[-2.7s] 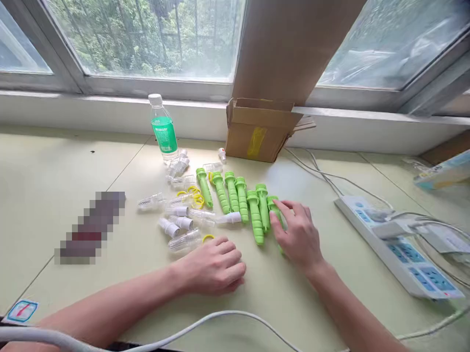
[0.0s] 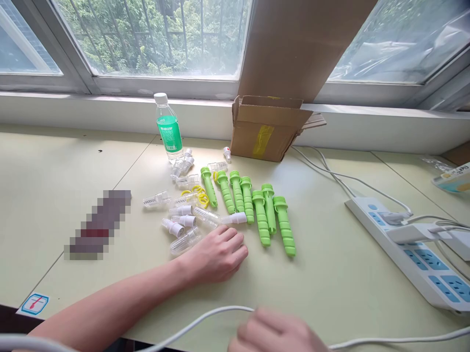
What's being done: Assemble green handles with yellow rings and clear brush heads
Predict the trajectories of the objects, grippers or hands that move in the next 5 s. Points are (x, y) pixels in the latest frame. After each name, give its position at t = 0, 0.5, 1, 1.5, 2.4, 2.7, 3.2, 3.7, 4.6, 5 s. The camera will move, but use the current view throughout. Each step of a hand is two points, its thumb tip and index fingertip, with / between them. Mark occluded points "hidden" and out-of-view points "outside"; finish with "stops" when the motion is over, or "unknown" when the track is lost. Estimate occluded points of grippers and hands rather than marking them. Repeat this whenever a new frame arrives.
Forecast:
green ribbed handle: (285, 227) (285, 227) (285, 227) (285, 227) (285, 227) (285, 227) (285, 227) (285, 227) (285, 216) (287, 211)
small white cylinder with red dot: (236, 218) (236, 218) (236, 218) (236, 218) (241, 221) (241, 222) (244, 226) (238, 236) (237, 230) (236, 227)
left hand: (241, 255)/(238, 256) (241, 255)/(238, 256) (242, 256)/(238, 255) (237, 244)/(239, 239) (226, 234)/(237, 228) (227, 234)/(238, 229) (233, 237)/(243, 230) (242, 245)/(243, 238) (234, 238)/(243, 231) (236, 237)/(242, 229)

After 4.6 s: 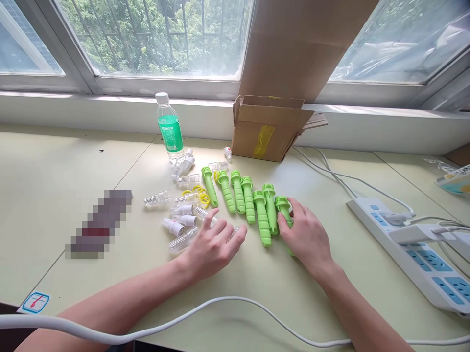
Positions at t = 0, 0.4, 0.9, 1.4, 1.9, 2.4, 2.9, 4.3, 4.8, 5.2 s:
green ribbed handle: (286, 215) (287, 210) (272, 207) (271, 207) (283, 204) (283, 204) (281, 203) (259, 217) (251, 230) (251, 228)
yellow ring: hidden hidden hidden hidden hidden hidden (215, 237) (224, 208) (231, 217) (234, 219)
left hand: (235, 238)/(244, 231) (237, 237)/(243, 229) (233, 228)/(228, 221) (234, 229)/(227, 227) (238, 235)/(234, 229) (239, 237)/(233, 222) (213, 253)/(216, 259) (223, 221)/(226, 219) (229, 228)/(232, 218) (235, 234)/(235, 219)
right hand: (284, 215)/(287, 200) (284, 212)/(290, 198) (279, 215)/(273, 197) (279, 218)/(273, 199) (289, 212)/(285, 195) (288, 212)/(285, 195) (286, 213)/(282, 196) (269, 229)/(262, 210) (261, 236)/(254, 223) (260, 235)/(255, 222)

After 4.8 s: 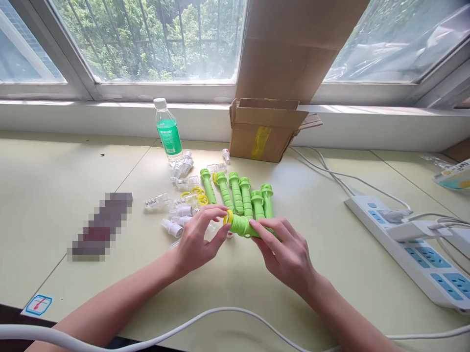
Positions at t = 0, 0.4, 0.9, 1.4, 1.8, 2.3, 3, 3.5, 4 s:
green ribbed handle: (248, 229) (249, 228) (244, 207) (240, 196) (239, 200) (240, 200) (248, 194) (256, 195) (250, 193)
yellow ring: (228, 217) (231, 219) (228, 198) (224, 187) (224, 192) (223, 192) (226, 185) (230, 183) (226, 183)
left hand: (227, 227)/(229, 217) (233, 234)/(232, 219) (237, 207)/(230, 200) (229, 196)/(222, 190) (228, 202)/(222, 197) (229, 200)/(221, 196) (234, 192)/(223, 193) (239, 188)/(228, 191) (233, 187)/(224, 189)
right hand: (259, 236)/(251, 222) (258, 234)/(252, 222) (254, 215)/(246, 204) (243, 203)/(241, 189) (244, 207)/(241, 193) (244, 207)/(241, 194) (233, 223)/(229, 206) (238, 225)/(233, 225) (254, 202)/(255, 191)

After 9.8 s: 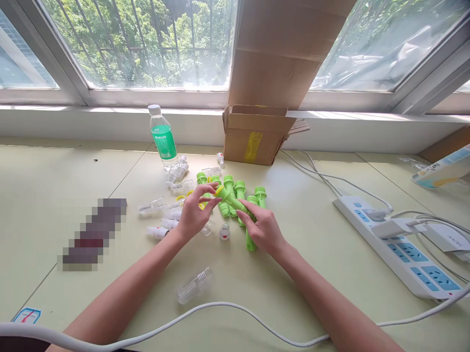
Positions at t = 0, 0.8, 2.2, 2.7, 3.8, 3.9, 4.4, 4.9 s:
left hand: (220, 200)/(216, 196) (220, 200)/(216, 196) (225, 206)/(214, 199) (224, 205)/(216, 199) (226, 210)/(219, 198) stops
right hand: (239, 212)/(233, 202) (241, 210)/(236, 217) (236, 212)/(239, 212) (237, 210)/(238, 214) (241, 207)/(243, 223) (240, 208)/(243, 223) (234, 216)/(236, 212) (239, 215)/(234, 214)

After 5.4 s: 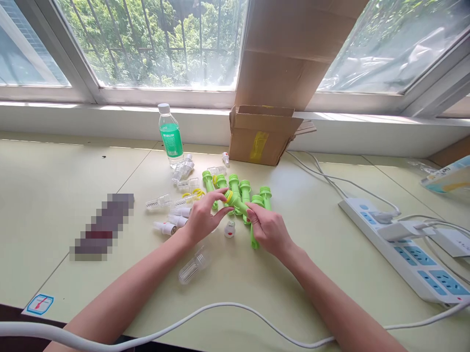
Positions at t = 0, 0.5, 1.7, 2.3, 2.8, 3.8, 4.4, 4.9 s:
green ribbed handle: (241, 206) (243, 210) (240, 208) (242, 209) (244, 209) (245, 211) (246, 216) (245, 212)
right hand: (249, 211)/(241, 212) (241, 217)/(242, 210) (241, 215)/(241, 210) (242, 214)/(240, 211) (245, 211)/(241, 214) (241, 215)/(241, 213) (246, 210)/(242, 222) (240, 217)/(241, 216)

